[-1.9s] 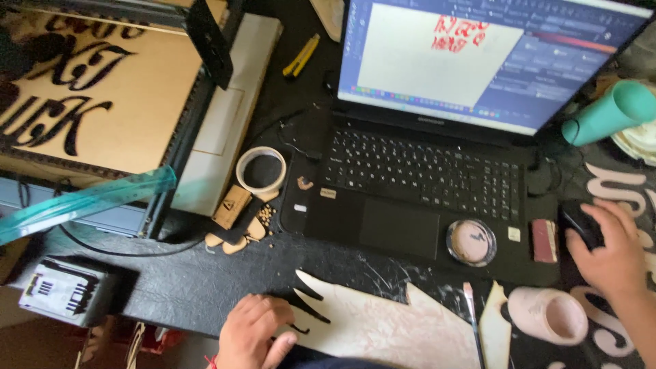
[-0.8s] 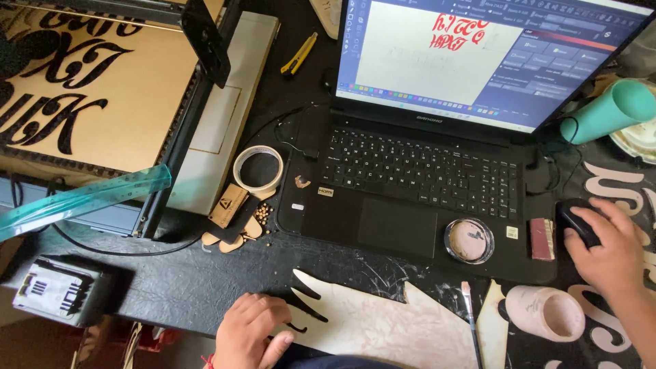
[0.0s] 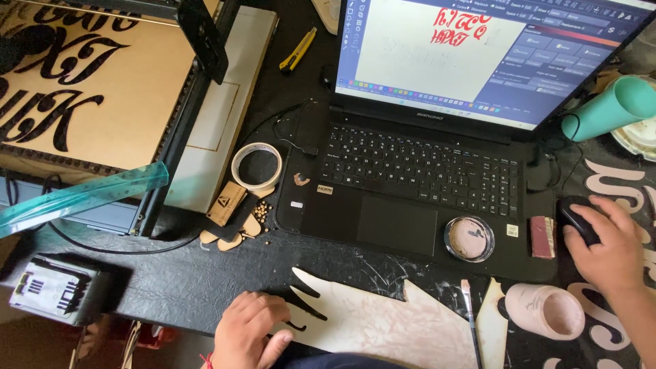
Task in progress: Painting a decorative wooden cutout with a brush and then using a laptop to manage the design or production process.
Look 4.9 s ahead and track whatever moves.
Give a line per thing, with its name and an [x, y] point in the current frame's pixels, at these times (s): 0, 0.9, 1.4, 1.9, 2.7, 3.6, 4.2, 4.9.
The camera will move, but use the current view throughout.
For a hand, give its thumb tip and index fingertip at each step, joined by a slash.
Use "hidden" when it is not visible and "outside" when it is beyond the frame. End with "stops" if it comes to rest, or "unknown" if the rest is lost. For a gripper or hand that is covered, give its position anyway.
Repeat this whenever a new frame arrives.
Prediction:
left hand: [289, 335]/[287, 318] [289, 334]/[288, 320] [288, 335]/[288, 320] [289, 335]/[288, 320] [287, 331]/[288, 315] [374, 194]/[361, 160] [378, 198]/[366, 165] [378, 200]/[367, 165]

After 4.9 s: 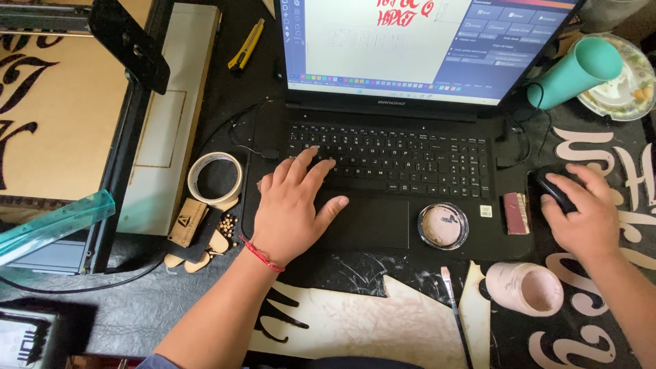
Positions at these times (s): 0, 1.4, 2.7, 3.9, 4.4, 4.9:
left hand: [345, 198]/[330, 162] [344, 200]/[330, 164] [345, 192]/[325, 157] [426, 188]/[410, 143] [424, 189]/[402, 140] [414, 189]/[400, 156]

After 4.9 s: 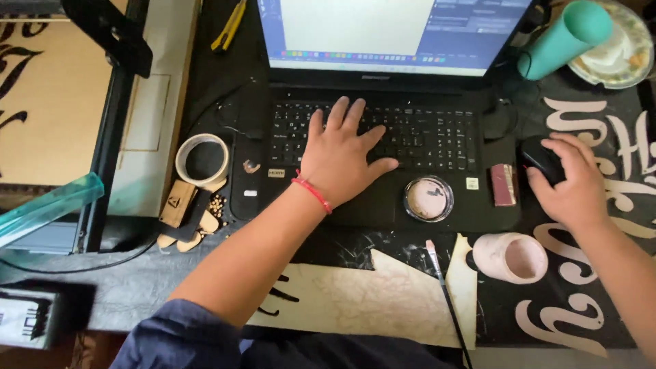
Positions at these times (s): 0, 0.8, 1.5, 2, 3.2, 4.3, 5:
left hand: [395, 163]/[382, 132] [314, 246]/[306, 202] [241, 296]/[241, 256] [242, 292]/[242, 255] stops

